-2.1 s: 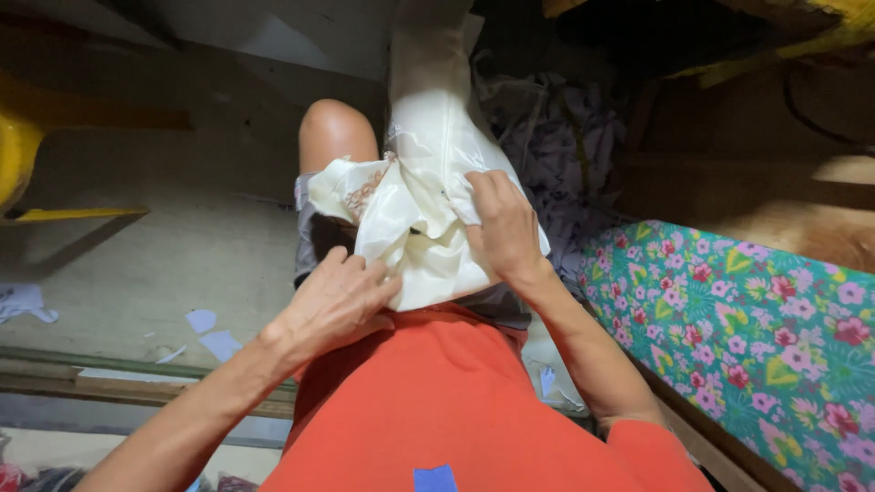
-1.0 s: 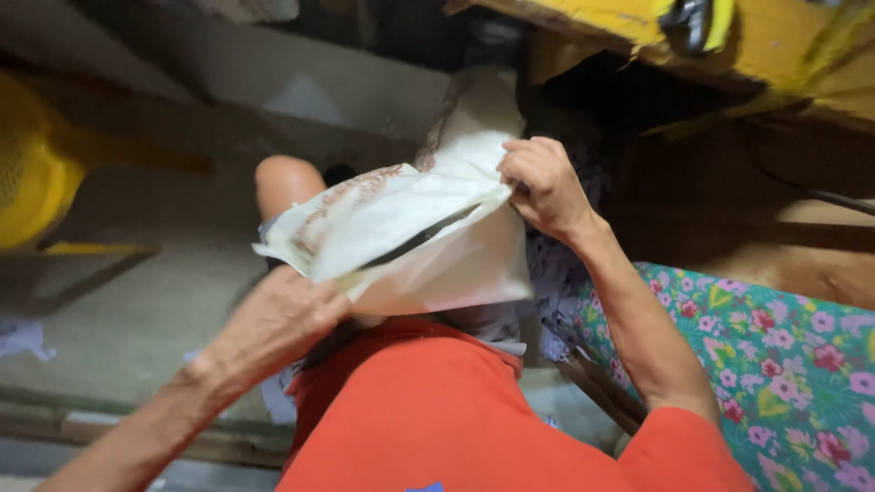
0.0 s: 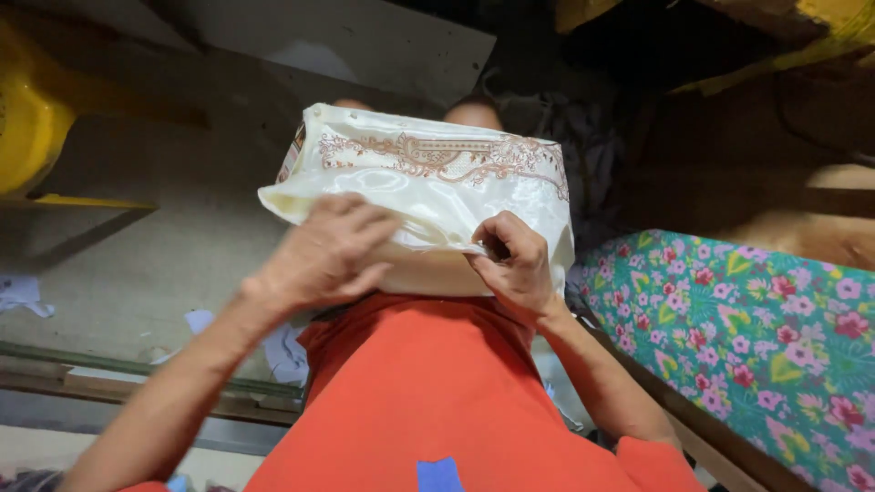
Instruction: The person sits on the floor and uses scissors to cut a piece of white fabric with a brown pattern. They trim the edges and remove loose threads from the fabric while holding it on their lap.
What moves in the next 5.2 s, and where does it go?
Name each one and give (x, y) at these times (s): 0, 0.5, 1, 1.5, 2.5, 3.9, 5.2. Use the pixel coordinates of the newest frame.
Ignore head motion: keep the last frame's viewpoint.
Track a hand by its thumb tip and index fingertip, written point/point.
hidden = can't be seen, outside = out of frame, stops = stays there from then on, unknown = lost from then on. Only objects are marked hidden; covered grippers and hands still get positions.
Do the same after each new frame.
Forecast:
white satin fabric piece with brown pattern: (427, 189) (421, 186) (421, 188) (417, 193) (396, 198) (392, 201) (379, 183)
left hand: (378, 267)/(389, 230) (440, 252)/(443, 244) (443, 263)/(441, 248) (414, 236)/(404, 227) (273, 222)/(254, 214) (259, 194)/(271, 192) (267, 219)/(263, 209)
right hand: (463, 244)/(476, 242) (456, 258)/(478, 234) (458, 254)/(463, 235) (452, 260)/(455, 248) (374, 230)/(375, 218) (292, 183)/(279, 174) (494, 184)/(495, 170)

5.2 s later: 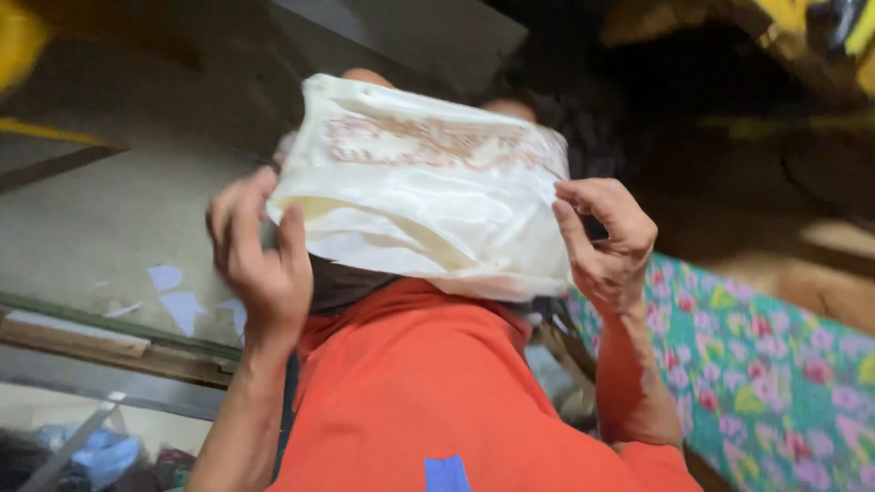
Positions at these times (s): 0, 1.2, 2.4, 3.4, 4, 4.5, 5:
white satin fabric piece with brown pattern: (427, 189) (474, 207) (419, 177) (517, 160) (526, 168) (519, 169) (559, 117)
left hand: (298, 209)/(294, 197) (318, 193)/(337, 166) (305, 101)/(300, 98) (452, 50)/outside (559, 75)/(550, 54) (556, 91)/(548, 53) (463, 186)/(452, 150)
right hand: (544, 207)/(548, 193) outside outside/(779, 143) outside (624, 32)/(617, 7) (567, 80)/(584, 30) (604, 137)/(592, 135)

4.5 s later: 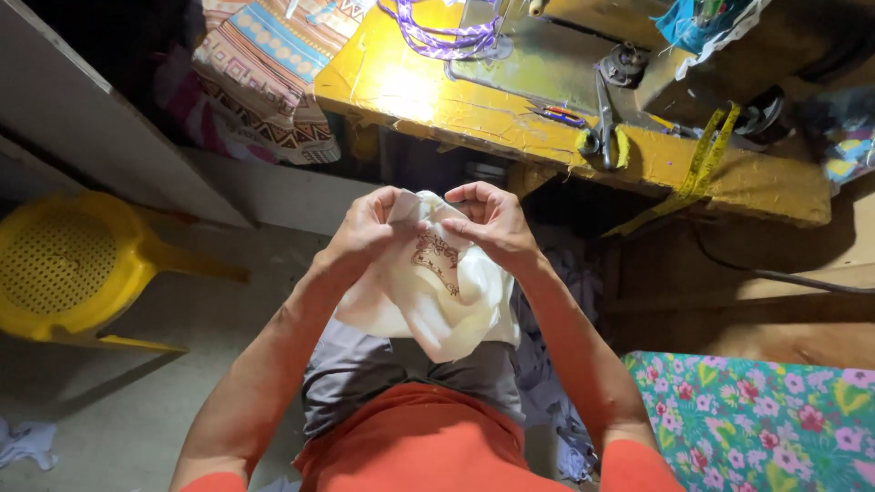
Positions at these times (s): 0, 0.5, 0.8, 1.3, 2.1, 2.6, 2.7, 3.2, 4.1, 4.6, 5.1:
white satin fabric piece with brown pattern: (431, 276) (425, 236) (408, 253) (416, 257) (420, 266) (448, 264) (445, 267) (440, 259) (410, 283) (405, 287) (400, 277)
left hand: (429, 227)/(422, 211) (390, 289)/(383, 271) (385, 254)/(406, 280) (421, 264)/(424, 276) (441, 304)/(431, 316) (458, 311)/(446, 315) (456, 310)/(446, 315) (419, 290)/(422, 259) (392, 344)/(403, 313) (390, 280)/(384, 252) (394, 284)/(379, 248)
right hand: (442, 222)/(446, 198) (454, 241)/(448, 242) (437, 262)/(432, 272) (426, 291)/(434, 278) (442, 293)/(439, 292) (461, 308)/(468, 308) (487, 271)/(494, 274) (586, 156)/(591, 154) (401, 257)/(391, 243) (404, 255)/(407, 243) (392, 261)/(388, 263)

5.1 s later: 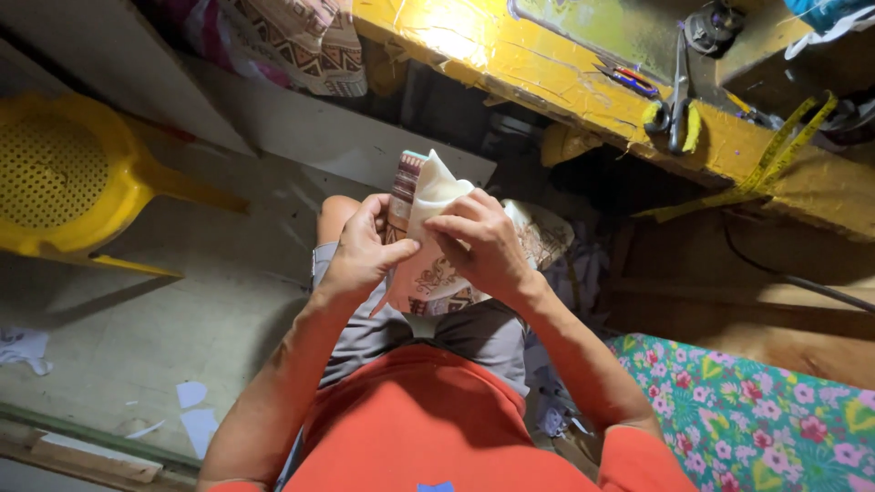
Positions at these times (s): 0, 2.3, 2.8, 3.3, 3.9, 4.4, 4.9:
white satin fabric piece with brown pattern: (435, 243) (368, 148) (323, 122) (305, 88) (304, 45) (318, 58) (319, 70)
small purple and red thread snips: (629, 79) (629, 79) (629, 79) (629, 79) (619, 62) (478, 117) (450, 124)
left hand: (425, 248)/(412, 206) (335, 95)/(354, 84) (298, 112)/(256, 41) (303, 55)/outside (396, 20)/outside (398, 25)/outside (395, 36)/outside
right hand: (433, 227)/(428, 229) (454, 207)/(477, 164) (447, 132)/(437, 116) (452, 97)/(448, 86) (614, 67)/(621, 61) (479, 118)/(477, 111) (438, 124)/(440, 132)

